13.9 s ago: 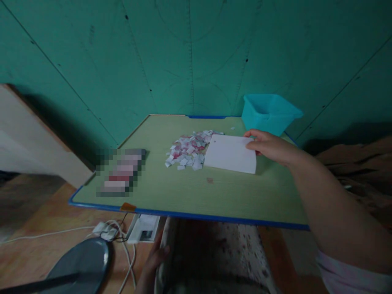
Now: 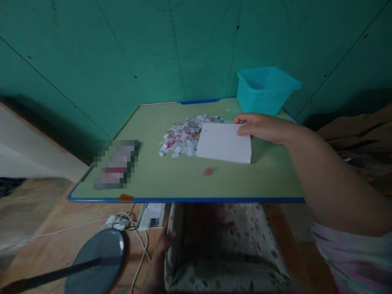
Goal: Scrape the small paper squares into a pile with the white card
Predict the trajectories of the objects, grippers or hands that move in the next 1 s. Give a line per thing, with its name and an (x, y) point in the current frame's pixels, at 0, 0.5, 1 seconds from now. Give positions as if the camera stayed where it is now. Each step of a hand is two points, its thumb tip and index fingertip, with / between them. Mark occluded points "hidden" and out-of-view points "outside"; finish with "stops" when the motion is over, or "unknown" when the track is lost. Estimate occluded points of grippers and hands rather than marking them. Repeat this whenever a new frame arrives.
white card: (224, 143) (219, 156) (218, 166)
pile of small paper squares: (185, 136) (191, 135) (193, 134)
right hand: (238, 135)/(235, 133) (231, 147)/(229, 145) (231, 157)/(229, 155)

